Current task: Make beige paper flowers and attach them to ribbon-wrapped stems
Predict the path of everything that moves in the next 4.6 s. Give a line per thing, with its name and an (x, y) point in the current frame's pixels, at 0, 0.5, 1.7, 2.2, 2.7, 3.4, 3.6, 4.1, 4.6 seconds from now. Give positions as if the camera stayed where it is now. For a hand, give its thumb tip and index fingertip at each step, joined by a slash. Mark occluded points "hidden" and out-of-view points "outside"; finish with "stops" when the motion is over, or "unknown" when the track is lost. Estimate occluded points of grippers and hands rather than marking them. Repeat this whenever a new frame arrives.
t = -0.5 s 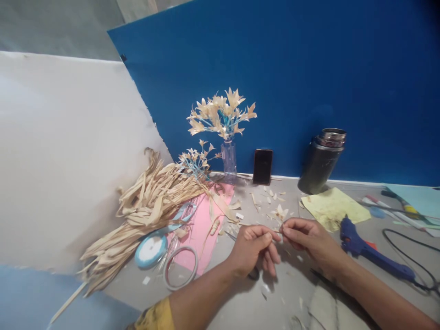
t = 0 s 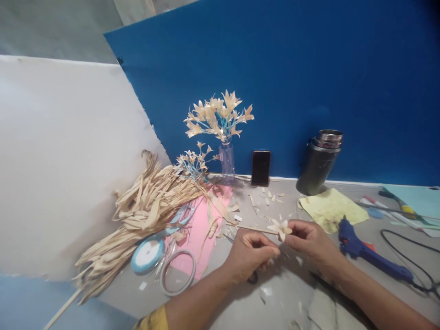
small beige paper flower: (280, 228) (277, 225) (275, 244) (278, 249) (282, 251) (263, 227) (263, 224) (255, 220) (252, 221)
left hand: (280, 248)/(275, 255) (276, 237)/(276, 238) (277, 243)/(282, 252) (270, 245)/(281, 257) (272, 246)/(283, 256) (267, 232)/(264, 236) (269, 229)/(261, 234) (265, 224)/(257, 230) (264, 223)/(258, 228)
right hand: (279, 236)/(283, 239) (277, 238)/(280, 240) (276, 242)/(275, 246) (281, 239)/(285, 247) (281, 236)/(287, 245) (300, 212)/(306, 226) (303, 226)/(306, 233) (308, 229)/(308, 233) (305, 225)/(305, 226)

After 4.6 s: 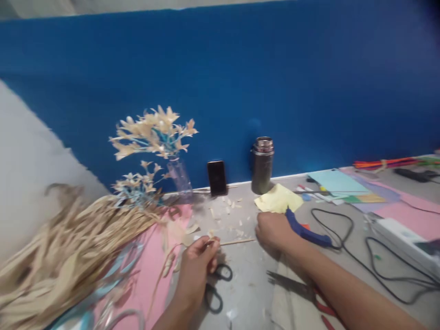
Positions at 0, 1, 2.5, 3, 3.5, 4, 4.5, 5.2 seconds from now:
small beige paper flower: (210, 239) (215, 237) (197, 234) (204, 235) (203, 238) (204, 237) (208, 236) (210, 231)
left hand: (222, 238)/(218, 245) (224, 239)/(220, 247) (207, 237)/(209, 235) (213, 240)/(216, 241) (214, 240)/(217, 241) stops
right hand: (263, 225)/(264, 225) (266, 226)/(264, 225) (234, 248)/(231, 250) (233, 254)/(230, 258) (234, 254)/(231, 259) (233, 256)/(230, 262) (231, 257)/(228, 262) (230, 253)/(231, 266)

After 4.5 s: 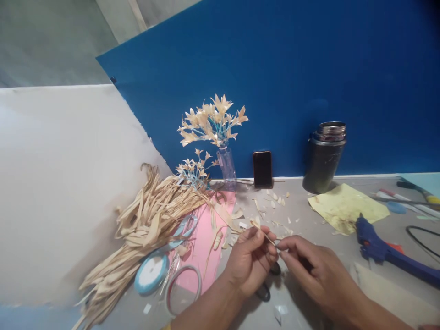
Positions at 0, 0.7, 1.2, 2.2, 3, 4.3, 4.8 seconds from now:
small beige paper flower: (256, 225) (258, 220) (254, 225) (254, 226) (260, 228) (260, 217) (227, 220)
left hand: (266, 233)/(265, 233) (267, 233)/(265, 229) (268, 233)/(268, 232) (268, 230)/(268, 229) (271, 233)/(268, 229) (266, 227)/(261, 241) (231, 232)/(227, 239)
right hand: (282, 252)/(278, 256) (281, 248)/(281, 260) (281, 253)/(283, 264) (282, 251)/(280, 259) (283, 253)/(281, 259) (313, 213)/(309, 216) (294, 240)/(285, 240)

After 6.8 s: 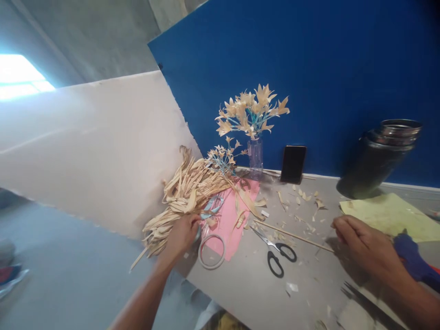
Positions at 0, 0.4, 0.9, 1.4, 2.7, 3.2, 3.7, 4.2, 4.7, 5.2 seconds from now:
white tape roll: (212, 251) (212, 251) (257, 238) (329, 248) (334, 274) (299, 252) (282, 244) (238, 226) (240, 225) (248, 216)
small black-handled scissors: (273, 247) (273, 247) (273, 247) (273, 247) (273, 247) (273, 247) (273, 247) (273, 247) (279, 252) (285, 257)
left hand: (196, 223)/(201, 225) (209, 241)/(209, 243) (244, 217)/(244, 223) (334, 245)/(328, 252) (346, 301)/(345, 253) (297, 256)/(305, 231) (290, 222)/(290, 231) (244, 208)/(244, 208) (240, 209)/(243, 210) (244, 202)/(246, 197)
right hand: (336, 222)/(339, 238) (326, 231)/(324, 231) (327, 225)/(320, 227) (343, 241)/(324, 231) (359, 231)/(353, 243) unknown

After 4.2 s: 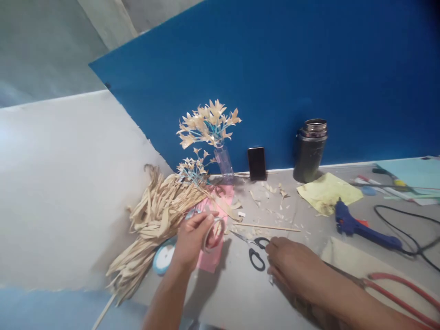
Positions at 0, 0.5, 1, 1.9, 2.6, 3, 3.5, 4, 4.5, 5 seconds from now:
white tape roll: (213, 235) (220, 232) (224, 223) (241, 224) (242, 233) (212, 227) (228, 237) (232, 234) (215, 240) (200, 245)
small black-handled scissors: (252, 246) (259, 248) (258, 250) (258, 243) (263, 246) (259, 260) (264, 268) (265, 262) stops
short strip of white tape: hidden hidden hidden hidden hidden hidden hidden hidden (250, 234) (271, 223)
left hand: (217, 216)/(219, 215) (213, 217)/(218, 218) (215, 209)/(218, 204) (236, 213)/(236, 203) (233, 218)/(241, 218) (198, 216)/(210, 213) (214, 225)/(229, 236) (241, 226)/(239, 241) (248, 238)/(242, 250) (215, 246)/(220, 237)
right hand: (277, 273)/(274, 268) (271, 242)/(270, 249) (264, 264)/(250, 260) (263, 242)/(259, 266) (263, 247)/(258, 271) (282, 274)/(268, 261) (284, 278)/(272, 271) (287, 270)/(278, 265) (263, 254)/(256, 245) (275, 215)/(283, 230)

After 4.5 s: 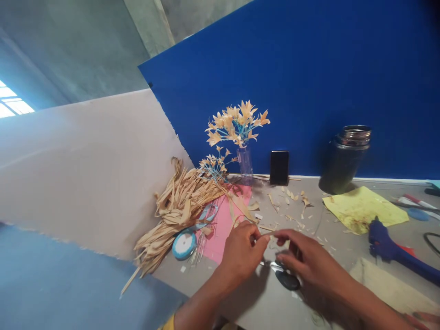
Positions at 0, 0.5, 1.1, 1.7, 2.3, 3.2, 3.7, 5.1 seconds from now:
white tape roll: (231, 235) (216, 237) (217, 242) stops
short strip of white tape: (269, 235) (292, 228) (288, 233) (291, 228) (297, 231) (296, 235) (295, 233) (295, 227)
left hand: (267, 238)/(260, 248) (231, 240)/(237, 232) (296, 240)/(291, 241) (286, 231)/(282, 239) (300, 231)/(297, 237) (299, 234)/(298, 241) (298, 236)/(297, 241) (296, 227)/(290, 234)
right hand: (281, 257)/(274, 247) (298, 220)/(305, 236) (294, 224)/(300, 241) (319, 222)/(293, 225) (298, 225)/(302, 237) (294, 228)/(300, 238) (294, 230)/(301, 239) (299, 228)/(298, 233)

